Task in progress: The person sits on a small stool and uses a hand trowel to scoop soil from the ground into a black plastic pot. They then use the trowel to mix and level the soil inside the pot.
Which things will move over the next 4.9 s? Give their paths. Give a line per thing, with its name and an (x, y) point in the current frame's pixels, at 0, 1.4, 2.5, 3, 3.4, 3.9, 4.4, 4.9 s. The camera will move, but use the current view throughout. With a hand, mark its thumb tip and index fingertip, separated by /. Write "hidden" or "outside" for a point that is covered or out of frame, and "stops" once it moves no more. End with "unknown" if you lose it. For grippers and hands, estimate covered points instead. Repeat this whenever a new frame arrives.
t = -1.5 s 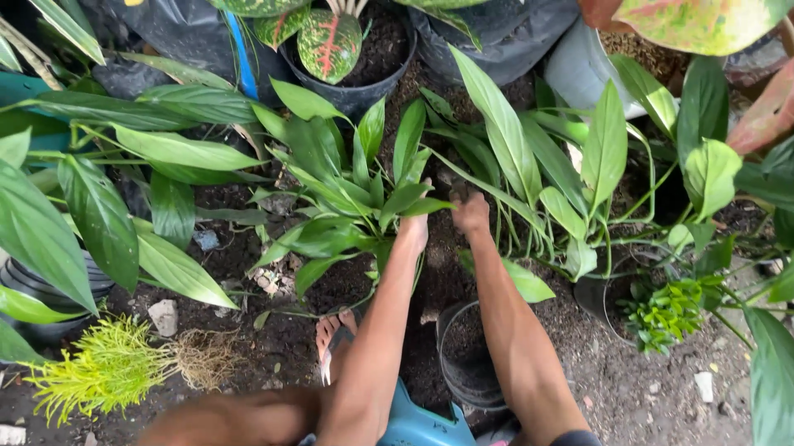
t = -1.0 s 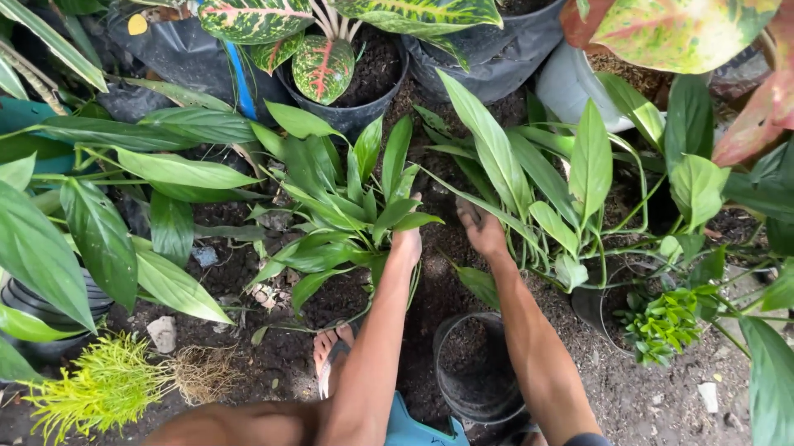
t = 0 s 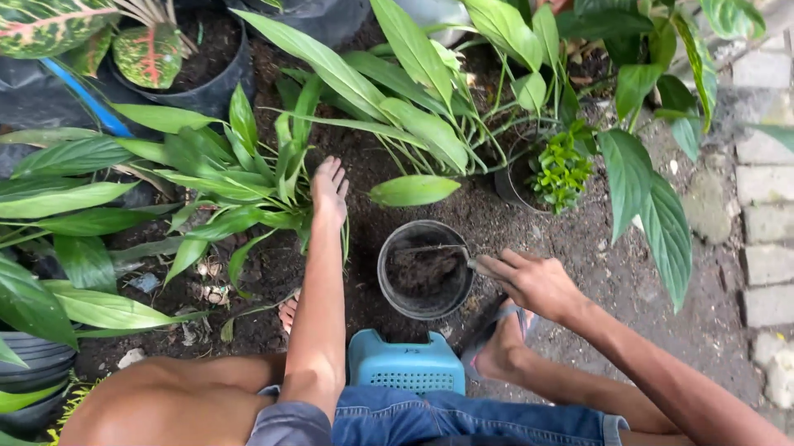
metal hand trowel: (449, 256) (432, 255) (306, 146) (330, 149) (382, 181) (443, 268) (447, 273) (458, 281)
left hand: (329, 161)/(329, 157) (314, 166)/(307, 169) (289, 165)/(288, 172) (293, 168)/(294, 171) (316, 168)/(315, 168) (371, 196)/(374, 193) (403, 236)/(406, 228) (397, 240)/(402, 230)
right hand: (501, 283)/(483, 260) (478, 270)/(467, 272) (296, 148)/(309, 152) (333, 154)/(343, 155) (415, 206)/(419, 195) (490, 299)/(472, 271) (486, 290)/(468, 278) (506, 297)/(491, 301)

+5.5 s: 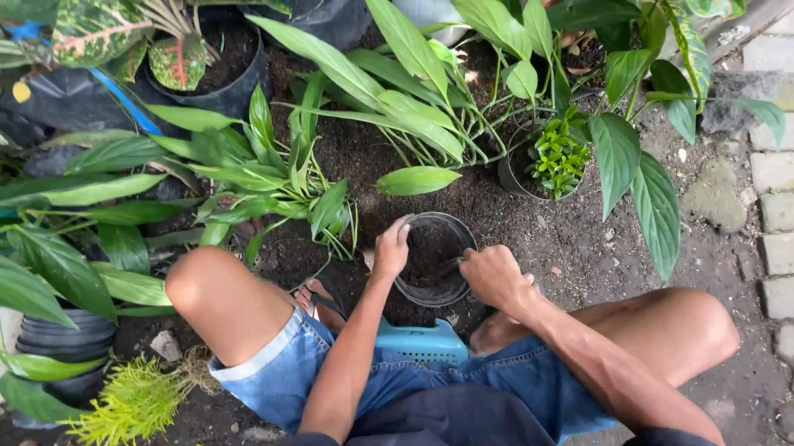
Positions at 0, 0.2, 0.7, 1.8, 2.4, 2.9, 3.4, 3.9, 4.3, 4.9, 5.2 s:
metal hand trowel: (452, 264) (447, 255) (442, 257) (451, 247) (437, 265) (447, 246) (445, 229) (441, 225) (448, 226) (465, 229) (456, 222)
small black plastic pot: (433, 259) (430, 258) (431, 258) (432, 258) (434, 258) (431, 259) (424, 234) (426, 234) (428, 232) (443, 224) (435, 227)
left hand: (405, 225)/(412, 215) (402, 225)/(409, 215) (402, 225)/(411, 214) (402, 225)/(410, 214) (402, 226)/(410, 217) (397, 228)/(406, 217) (381, 238)/(376, 219) (399, 262)/(381, 238) (414, 265)/(382, 249) (408, 241)/(397, 215) (399, 242)/(393, 203)
right hand: (479, 273)/(475, 274) (475, 265)/(470, 268) (467, 260)/(464, 265) (484, 275)/(480, 263) (465, 283)/(472, 282) (463, 266)/(474, 262) (464, 253)/(474, 248) (462, 238)/(472, 237) (468, 239)/(482, 238) (492, 249)/(509, 235) (494, 234)/(480, 228)

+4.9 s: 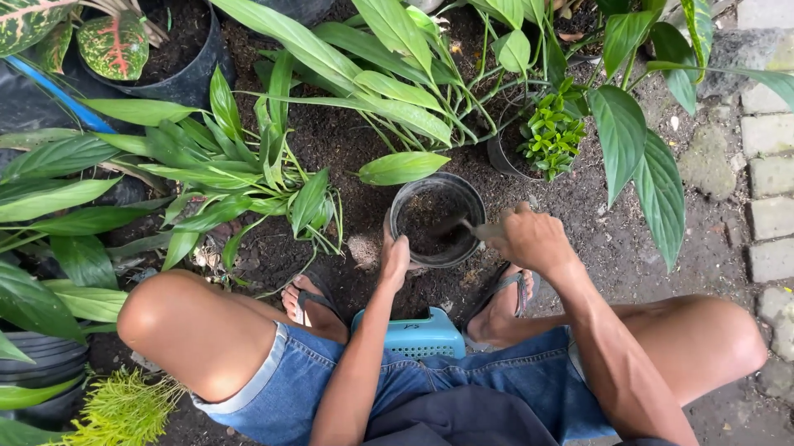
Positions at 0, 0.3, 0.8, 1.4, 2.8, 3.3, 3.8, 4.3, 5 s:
metal hand trowel: (462, 225) (451, 218) (435, 252) (445, 244) (449, 229) (440, 227) (443, 227) (456, 218) (452, 231)
left hand: (401, 241)/(387, 212) (392, 243)/(382, 200) (394, 244)/(387, 206) (406, 240)/(391, 204) (403, 227)/(401, 199) (393, 226)/(399, 212) (397, 241)/(392, 234) (389, 229)/(397, 221) (403, 231)/(404, 235)
right hand: (492, 247)/(509, 230) (493, 231)/(478, 224) (473, 267)/(469, 262) (476, 242)/(479, 238) (469, 237)/(479, 236) (471, 232)/(467, 222) (473, 233)/(465, 221) (473, 223)/(489, 227) (477, 235)/(469, 222)

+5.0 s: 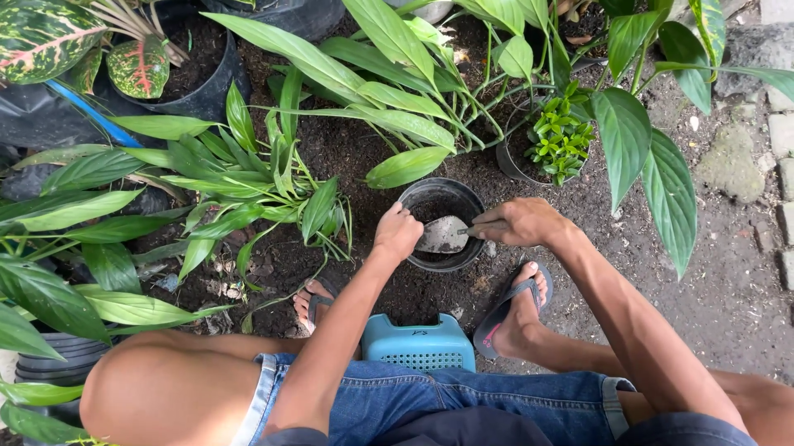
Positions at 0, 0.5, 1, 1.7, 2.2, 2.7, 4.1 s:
metal hand trowel: (454, 234) (471, 226) (474, 228) (454, 209) (444, 224) (451, 242) (446, 220)
left hand: (409, 236)/(411, 239) (427, 239)/(423, 230) (431, 227)/(424, 229) (397, 233)/(391, 201) (399, 247)/(399, 217) (396, 243)/(395, 214) (398, 226)/(394, 210)
right hand: (478, 237)/(471, 225) (499, 226)/(496, 213) (500, 228)/(495, 215) (488, 220)/(482, 223) (478, 237)/(466, 241) (486, 255)/(474, 260) (488, 239)/(467, 233)

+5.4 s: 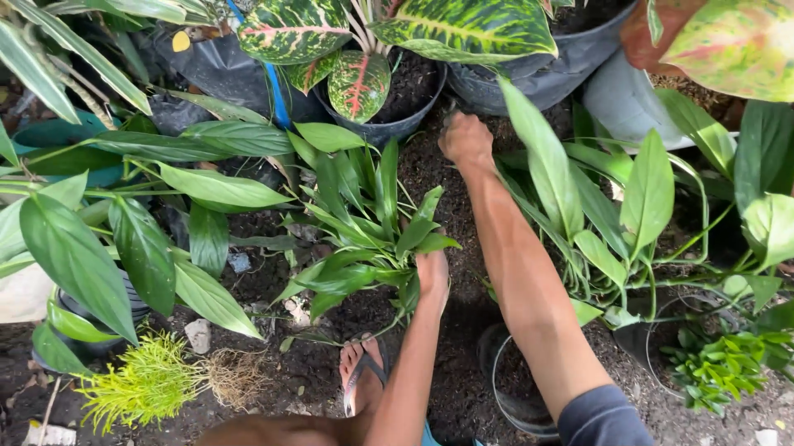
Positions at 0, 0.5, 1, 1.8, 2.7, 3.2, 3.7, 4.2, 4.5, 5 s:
metal hand trowel: (450, 118) (471, 151) (449, 141) (493, 264) (441, 186) (457, 257) (556, 421) (572, 425) (585, 409) (556, 402)
small black plastic pot: (527, 378) (527, 378) (527, 378) (527, 378) (527, 378) (527, 378) (527, 378) (545, 381) (529, 361) (524, 354)
left hand: (430, 209)/(415, 211) (436, 220)/(397, 215) (423, 217)/(405, 219) (434, 206)/(426, 219) (413, 195)/(397, 201) (416, 197)/(395, 201) (469, 314)/(482, 304) (539, 383)/(515, 351) (491, 371)/(482, 341) (491, 390)/(469, 354)
right hand: (445, 130)/(453, 125) (478, 184)/(487, 174) (468, 176)/(472, 172) (489, 292)/(492, 277) (445, 188)/(440, 202) (465, 268)/(462, 269) outside outside/(598, 443) outside/(594, 432) outside/(562, 424)

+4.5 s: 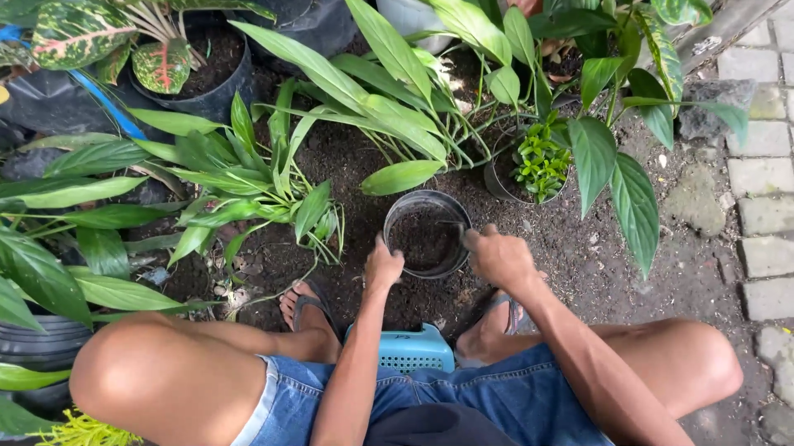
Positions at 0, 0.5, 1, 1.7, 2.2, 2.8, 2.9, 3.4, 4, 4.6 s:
metal hand trowel: (452, 229) (431, 236) (423, 249) (423, 243) (432, 230) (423, 243) (417, 251) (431, 241) (437, 237) (437, 247)
left hand: (393, 250)/(381, 234) (393, 259)/(371, 245) (398, 262)/(376, 249) (389, 254)/(375, 251) (389, 258)/(377, 250) (383, 246)/(378, 224) (387, 242)/(389, 219) (400, 256)/(377, 230) (388, 237)/(390, 212) (401, 258)/(387, 237)
right hand: (479, 256)/(468, 244) (458, 278)/(445, 251) (448, 279)/(449, 272) (438, 270)/(434, 258) (434, 259)/(435, 241) (436, 264)/(458, 255) (431, 266)/(451, 265) (449, 260)/(463, 255) (463, 256)/(463, 251) (467, 262)/(473, 253)

